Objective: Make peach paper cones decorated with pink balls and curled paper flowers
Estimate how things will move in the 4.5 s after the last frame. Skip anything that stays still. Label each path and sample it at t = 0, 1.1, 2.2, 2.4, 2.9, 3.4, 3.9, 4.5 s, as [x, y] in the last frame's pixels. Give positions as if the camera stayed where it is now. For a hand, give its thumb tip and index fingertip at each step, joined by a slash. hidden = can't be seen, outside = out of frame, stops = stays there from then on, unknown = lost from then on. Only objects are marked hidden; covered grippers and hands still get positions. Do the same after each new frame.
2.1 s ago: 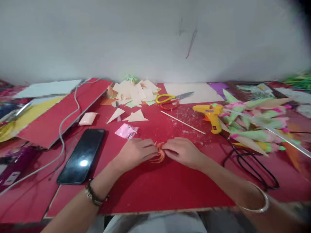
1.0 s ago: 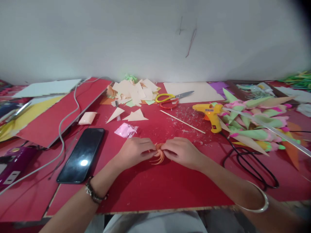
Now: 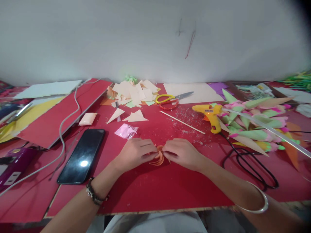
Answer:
curled peach paper flower: [158, 157] [159, 156] [158, 153] [158, 153] [158, 153] [158, 153] [159, 149] [169, 142]
left hand: [157, 153]/[154, 154] [156, 152]/[154, 153] [155, 154]/[154, 154] [155, 154]/[154, 154] [155, 154]/[153, 154] [156, 154]/[154, 154] [153, 151]/[153, 141] [133, 129]/[133, 120]
right hand: [163, 153]/[165, 156] [162, 153]/[162, 155] [164, 154]/[164, 155] [164, 153]/[163, 155] [163, 154]/[163, 156] [163, 154]/[164, 156] [165, 146]/[165, 149] [172, 137]/[173, 126]

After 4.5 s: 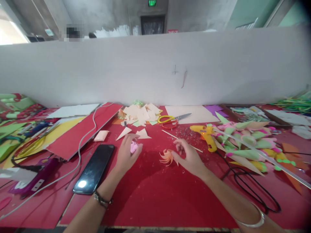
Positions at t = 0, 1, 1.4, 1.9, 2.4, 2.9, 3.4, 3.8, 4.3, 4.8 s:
peach paper cone: [144, 135] [141, 133] [157, 166] [159, 171] [158, 175] [154, 169] [159, 166] [160, 167] [162, 168] [164, 168]
left hand: [139, 145]/[140, 137] [140, 134]/[140, 135] [155, 165]/[158, 153] [163, 175]/[164, 157] [169, 186]/[167, 173] [162, 176]/[158, 178] [124, 162]/[121, 150] [108, 158]/[99, 146] [89, 178]/[87, 157] [90, 178]/[88, 157]
right hand: [173, 153]/[173, 143] [167, 161]/[167, 141] [164, 162]/[158, 149] [161, 176]/[158, 168] [158, 182]/[159, 183] [157, 180]/[158, 189] [158, 180]/[158, 188] [159, 180]/[161, 190] [161, 180]/[162, 189] [163, 179]/[162, 186]

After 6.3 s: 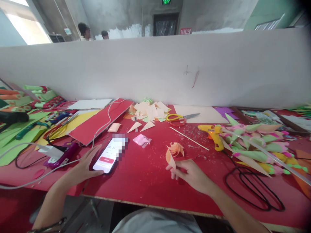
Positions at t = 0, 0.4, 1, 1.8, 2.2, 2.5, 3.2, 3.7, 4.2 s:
peach paper cone: [171, 159] [163, 161] [162, 155] [165, 160] [161, 142] [157, 140] [152, 135] [156, 139] [156, 141]
yellow hot glue gun: [213, 134] [213, 134] [213, 134] [213, 134] [213, 134] [212, 131] [187, 128] [183, 134] [182, 136]
left hand: [104, 167]/[102, 145] [172, 172]/[172, 165] [171, 163]/[168, 165] [170, 167]/[168, 166] [162, 145]/[155, 147] [159, 143]/[153, 146] [152, 138]/[149, 141] [155, 141]/[157, 139] [154, 141]/[154, 139]
right hand: [170, 168]/[174, 179] [164, 170]/[165, 178] [165, 166]/[165, 177] [185, 163]/[184, 166] [214, 144]/[221, 142] [214, 139]/[215, 137] [184, 137]/[190, 136] [177, 145]/[186, 143] [182, 148]/[184, 145]

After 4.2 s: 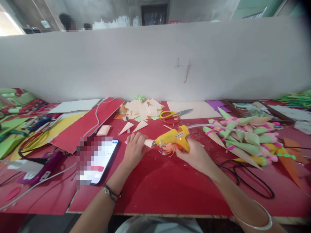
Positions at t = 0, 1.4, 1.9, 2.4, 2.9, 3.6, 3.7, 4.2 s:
yellow hot glue gun: [175, 138] [176, 138] [177, 135] [176, 137] [178, 138] [186, 129] [189, 127] [196, 127]
left hand: [146, 143]/[147, 140] [147, 148]/[146, 149] [148, 149]/[148, 150] [145, 145]/[147, 142] [147, 145]/[145, 144] [143, 146]/[143, 145] [144, 147]/[144, 144] [146, 151]/[148, 149]
right hand: [177, 149]/[178, 145] [182, 144]/[181, 139] [180, 143]/[181, 141] [175, 148]/[178, 145] [180, 147]/[181, 145] [187, 137]/[188, 133] [188, 134]/[189, 131] [197, 134]/[199, 131]

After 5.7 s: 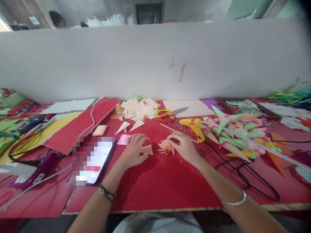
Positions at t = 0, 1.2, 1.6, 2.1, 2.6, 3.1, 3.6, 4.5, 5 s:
curled peach paper flower: [166, 146] [159, 156] [155, 152] [160, 154] [157, 154] [159, 157] [163, 156] [163, 149] [164, 155]
left hand: [146, 152]/[150, 142] [169, 167]/[164, 163] [161, 156]/[158, 146] [165, 163]/[164, 147] [163, 160]/[160, 152] [163, 163]/[161, 151] [164, 165]/[163, 150] [161, 152]/[163, 141] [161, 153]/[166, 144]
right hand: [169, 139]/[167, 143] [167, 151]/[160, 144] [161, 154]/[160, 145] [166, 150]/[165, 150] [161, 163]/[158, 147] [158, 165]/[152, 153] [160, 160]/[157, 158] [159, 164]/[153, 151] [159, 161]/[156, 154]

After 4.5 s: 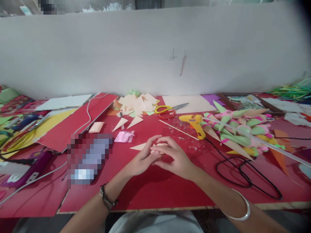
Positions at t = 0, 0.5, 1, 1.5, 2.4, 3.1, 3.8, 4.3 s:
curled peach paper flower: [161, 148] [161, 154] [161, 148] [161, 148] [161, 149] [165, 141] [166, 139] [168, 138]
peach paper cone: [138, 147] [138, 147] [138, 147] [138, 147] hidden [146, 146] [149, 142] [158, 145]
left hand: [159, 150]/[162, 138] [159, 152]/[164, 142] [159, 147]/[161, 146] [159, 147]/[160, 148] [158, 146]/[156, 145] [146, 150]/[146, 144] [143, 145]/[145, 145] [152, 144]/[150, 153]
right hand: [157, 163]/[151, 149] [157, 160]/[154, 152] [160, 155]/[153, 144] [160, 154]/[154, 147] [161, 152]/[156, 148] [164, 144]/[165, 142] [166, 140]/[166, 137] [168, 139]/[169, 136]

